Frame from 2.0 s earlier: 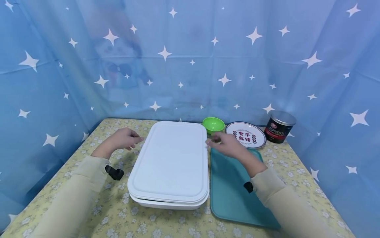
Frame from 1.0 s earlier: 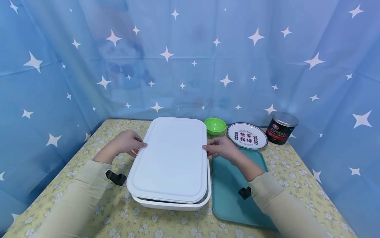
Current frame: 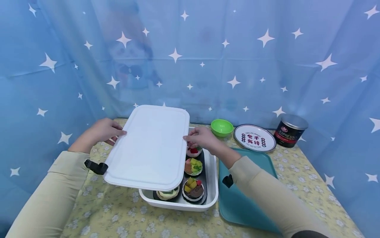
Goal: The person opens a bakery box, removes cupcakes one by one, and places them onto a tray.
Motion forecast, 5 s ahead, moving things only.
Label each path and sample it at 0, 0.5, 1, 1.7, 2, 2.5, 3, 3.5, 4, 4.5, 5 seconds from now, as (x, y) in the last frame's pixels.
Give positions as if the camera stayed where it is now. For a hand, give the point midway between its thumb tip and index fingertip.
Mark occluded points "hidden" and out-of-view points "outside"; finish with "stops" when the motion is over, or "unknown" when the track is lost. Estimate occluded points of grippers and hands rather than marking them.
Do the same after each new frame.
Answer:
white box lid: (152, 143) (136, 142) (122, 143) (116, 148) (118, 155) (117, 159) stops
left hand: (130, 133) (113, 131) (100, 133) (95, 140) (96, 148) (101, 141) (112, 134) (124, 136) (146, 138) (160, 144) (161, 146)
right hand: (190, 138) (173, 134) (160, 134) (152, 138) (154, 138) (162, 130) (179, 129) (195, 132) (201, 139) (198, 149) (198, 150)

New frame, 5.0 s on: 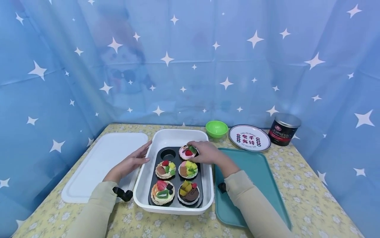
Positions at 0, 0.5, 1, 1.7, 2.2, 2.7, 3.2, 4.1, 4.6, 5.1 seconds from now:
pink frosted strawberry cupcake: (188, 152) (189, 152) (189, 150) (203, 139) (228, 138) (228, 145) (228, 148) stops
right hand: (192, 152) (192, 153) (191, 149) (205, 139) (230, 138) (232, 144) (231, 147) (231, 149) (231, 148) (229, 143)

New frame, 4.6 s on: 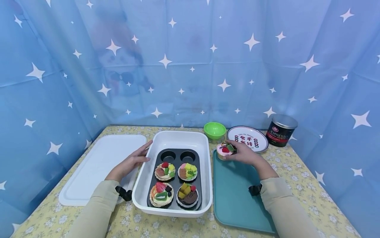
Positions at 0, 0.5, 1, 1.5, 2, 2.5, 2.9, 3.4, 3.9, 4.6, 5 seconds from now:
cream cupcake with mixed fruit and tan base: (165, 171) (165, 171) (165, 171) (165, 171) (165, 171) (165, 172) (164, 172) (164, 172) (163, 169) (165, 163) (172, 161)
right hand: (230, 149) (227, 144) (209, 141) (177, 161) (169, 171) (169, 172) (168, 172) (167, 173) (166, 169) (169, 165) (177, 162)

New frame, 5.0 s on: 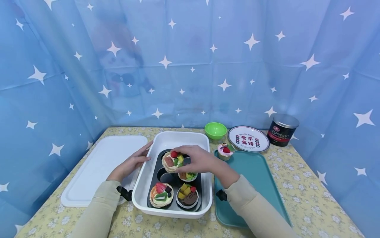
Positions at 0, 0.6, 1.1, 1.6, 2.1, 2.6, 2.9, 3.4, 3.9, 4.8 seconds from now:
cream cupcake with mixed fruit and tan base: (173, 161) (199, 152) (224, 146) (245, 143) (248, 147) (246, 154) stops
right hand: (178, 163) (203, 153) (228, 147) (251, 144) (254, 147) (252, 152) (251, 152) (253, 150) (248, 144) (194, 171)

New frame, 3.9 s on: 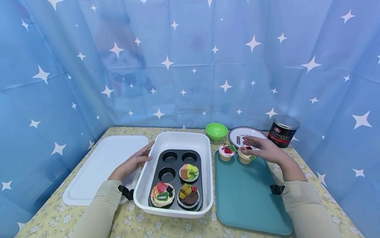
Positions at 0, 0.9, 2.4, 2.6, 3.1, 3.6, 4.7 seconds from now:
cupcake with yellow and green toppings: (189, 173) (189, 173) (189, 172) (189, 171) (189, 170) (199, 156) (230, 159)
right hand: (249, 145) (195, 171) (192, 173) (192, 171) (193, 170) (203, 160) (234, 160)

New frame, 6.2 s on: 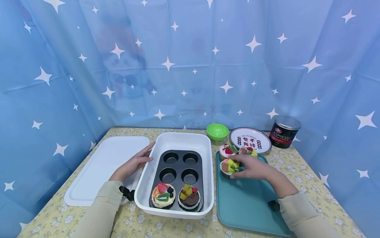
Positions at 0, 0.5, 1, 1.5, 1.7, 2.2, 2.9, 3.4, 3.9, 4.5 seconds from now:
right hand: (234, 168) (235, 165) (226, 163) (205, 175) (198, 185) (193, 196) (193, 198) (192, 198) (192, 198) (193, 195)

